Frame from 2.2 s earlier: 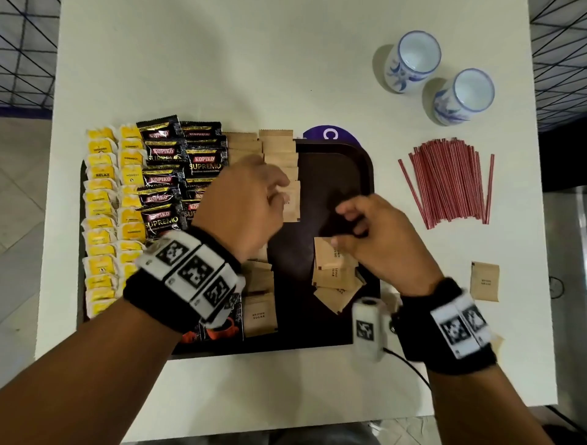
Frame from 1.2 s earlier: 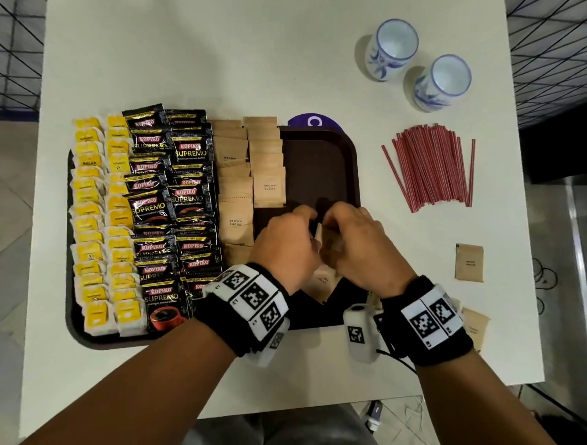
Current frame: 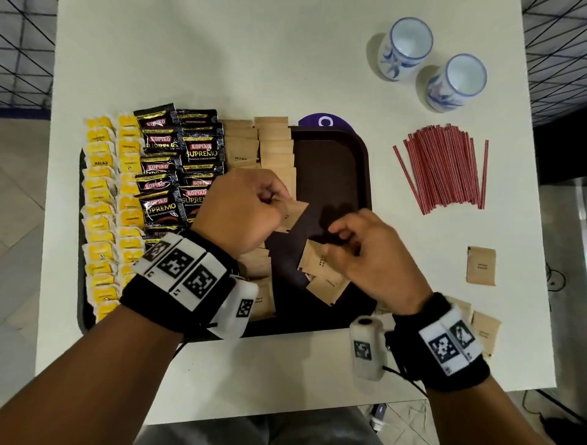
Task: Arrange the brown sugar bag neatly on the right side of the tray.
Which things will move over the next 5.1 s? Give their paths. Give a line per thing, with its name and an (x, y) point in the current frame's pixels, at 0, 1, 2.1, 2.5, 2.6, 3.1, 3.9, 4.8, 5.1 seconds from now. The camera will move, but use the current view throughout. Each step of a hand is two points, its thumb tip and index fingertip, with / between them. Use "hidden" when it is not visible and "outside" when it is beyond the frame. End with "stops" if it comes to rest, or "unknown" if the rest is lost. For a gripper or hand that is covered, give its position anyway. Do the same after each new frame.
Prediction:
brown sugar packet: (291, 215) (284, 203) (287, 217) (285, 227) (286, 234) hidden hidden hidden hidden
brown sugar packet: (317, 260) (322, 254) (339, 277) (340, 280) (343, 280) (338, 263) (282, 250) (288, 246) (292, 234)
left hand: (284, 201)/(295, 200) (267, 181)/(274, 168) (272, 200)/(277, 201) (267, 197)/(273, 197) (268, 197)/(273, 196) (322, 235)/(330, 224) (278, 254)/(290, 233) (275, 239)/(291, 231) (275, 223)/(289, 216)
right hand: (323, 244)/(328, 227) (329, 254)/(332, 236) (326, 288)/(335, 255) (332, 284)/(340, 266) (340, 281)/(343, 271) (349, 251)/(348, 247) (293, 216)/(306, 219) (296, 215)/(299, 220) (324, 218)/(331, 220)

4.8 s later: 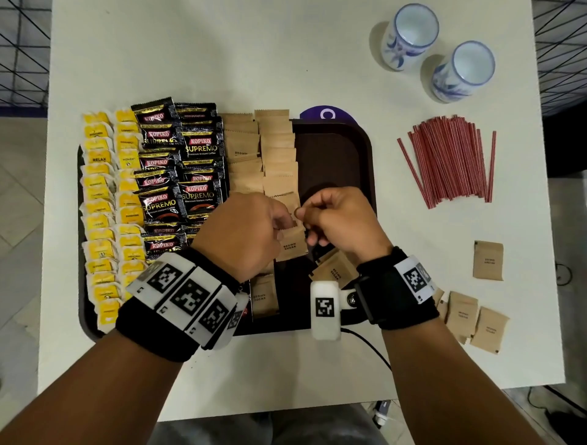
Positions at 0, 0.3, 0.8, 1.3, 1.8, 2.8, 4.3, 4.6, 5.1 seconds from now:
brown sugar packet: (291, 243) (295, 231) (301, 225) (303, 214) (303, 214) (303, 214) hidden hidden hidden
brown sugar packet: (335, 272) (335, 272) (337, 278) (357, 262) (339, 253) (290, 231) (293, 217) (290, 217) (286, 221)
brown sugar packet: hidden (326, 257) (329, 258) (354, 252) (352, 266) (333, 255) (293, 249) stops
left hand: (277, 236)/(294, 228) (277, 220)/(291, 213) (275, 212)/(291, 205) (327, 258)/(329, 243) (322, 249)/(316, 233) (291, 235)/(304, 218) (279, 221)/(294, 207) (265, 209)/(283, 200) (245, 212)/(261, 202)
right hand: (299, 212)/(302, 217) (328, 215)/(334, 216) (329, 287)/(350, 257) (350, 269)/(361, 268) (343, 263)/(345, 260) (344, 261)/(346, 244) (303, 237)/(299, 225) (305, 235)/(299, 220) (341, 241)/(339, 226)

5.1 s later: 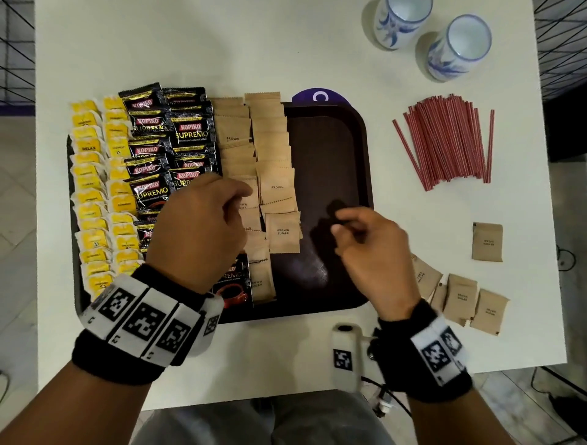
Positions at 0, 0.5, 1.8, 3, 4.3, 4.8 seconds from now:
brown sugar packet: (426, 276) (402, 272) (353, 242) (266, 220) (289, 243) hidden
brown sugar packet: (399, 273) (394, 272) hidden (335, 241) (329, 247) (315, 254)
brown sugar packet: (388, 272) (386, 272) (356, 289) (336, 276) (337, 284) (326, 287)
left hand: (235, 197)/(251, 186) (286, 287)/(294, 281) (317, 256)/(316, 220) (261, 224)/(262, 221) (279, 237)/(280, 221) (311, 256)/(323, 227)
right hand: (335, 225)/(333, 211) (393, 285)/(397, 248) (348, 259)/(354, 252) (340, 251)/(334, 234) (334, 260)/(333, 238) (315, 266)/(316, 236)

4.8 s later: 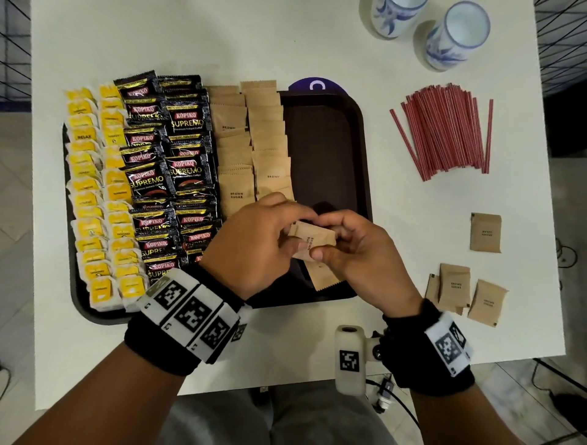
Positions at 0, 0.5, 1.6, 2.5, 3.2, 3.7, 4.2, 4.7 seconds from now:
brown sugar packet: (312, 240) (288, 248) (287, 242) (286, 241) (287, 239) (287, 242) (287, 231) hidden
brown sugar packet: (323, 273) (318, 251) (324, 250) (312, 255) (337, 212) (317, 219) (304, 251) (296, 256)
left hand: (307, 242)/(320, 213) (292, 249)/(299, 224) (277, 230)/(284, 222) (276, 228)/(282, 221) (278, 228)/(282, 224) (278, 224)/(283, 220) (277, 226)/(284, 221) (289, 241)/(297, 229)
right hand: (312, 253)/(313, 223) (310, 242)/(310, 221) (335, 245)/(333, 235) (326, 257)/(324, 253) (344, 218)/(346, 212) (327, 206)/(327, 195) (318, 236)/(300, 225) (317, 263)/(320, 260)

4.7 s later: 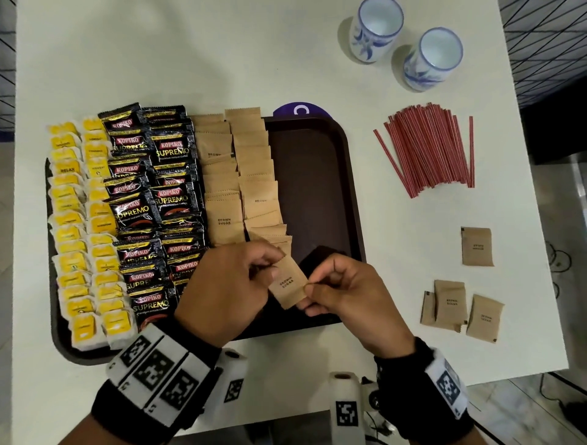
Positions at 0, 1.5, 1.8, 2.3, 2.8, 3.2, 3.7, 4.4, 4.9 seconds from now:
brown sugar packet: (287, 282) (277, 275) stops
brown sugar packet: (450, 302) (442, 285) (437, 280) (431, 276) (478, 269) (480, 249) (357, 268) (269, 264) (264, 250)
brown sugar packet: (477, 247) (477, 247) (477, 247) (477, 247) (477, 247) (464, 238) (322, 260) (242, 259) (239, 248)
left hand: (279, 267)/(287, 254) (289, 248)/(293, 234) (291, 250)/(295, 237) (293, 265)/(299, 249) (291, 278)/(300, 259) (297, 279)/(303, 262) (325, 276)/(328, 232) (267, 265)/(270, 237) (261, 251)/(265, 223)
right hand: (310, 287)/(312, 284) (427, 293)/(432, 270) (419, 294)/(440, 274) (416, 291)/(433, 255) (450, 274)/(461, 259) (459, 248)/(478, 245) (341, 281)/(351, 260) (289, 263)/(283, 245) (285, 257)/(284, 244)

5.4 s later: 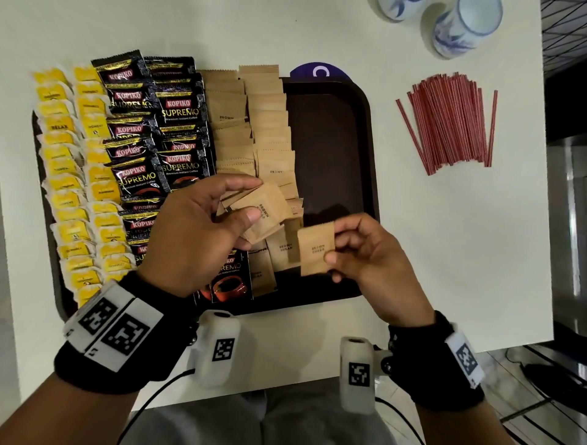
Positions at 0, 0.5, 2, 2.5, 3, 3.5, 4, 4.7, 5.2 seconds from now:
brown sugar packet: (316, 249) (293, 264) (285, 295) (285, 295) (285, 295) hidden hidden hidden hidden
brown sugar packet: hidden hidden (287, 243) (317, 262) (292, 261) (288, 275) (292, 268) (284, 286) hidden
brown sugar packet: (265, 211) (257, 220) (259, 239) (255, 232) (251, 234) (249, 242) (248, 245) (260, 256) (273, 282)
brown sugar packet: (235, 204) (226, 212) (235, 242) (219, 234) (212, 238) (210, 246) (208, 248) (219, 256) hidden
left hand: (257, 212)/(263, 180) (249, 219)/(256, 189) (266, 246)/(271, 212) (251, 238)/(253, 204) (246, 241)/(247, 207) (244, 248)/(246, 215) (233, 244)/(244, 215) (245, 254)/(261, 229) (222, 291)/(272, 255)
right hand: (327, 255)/(329, 237) (314, 264)/(313, 261) (306, 247)/(309, 246) (326, 261)/(329, 260) (296, 289)/(290, 288) (298, 281)/(282, 263) (300, 268)/(294, 242) (270, 255)/(263, 222) (283, 274)/(279, 269)

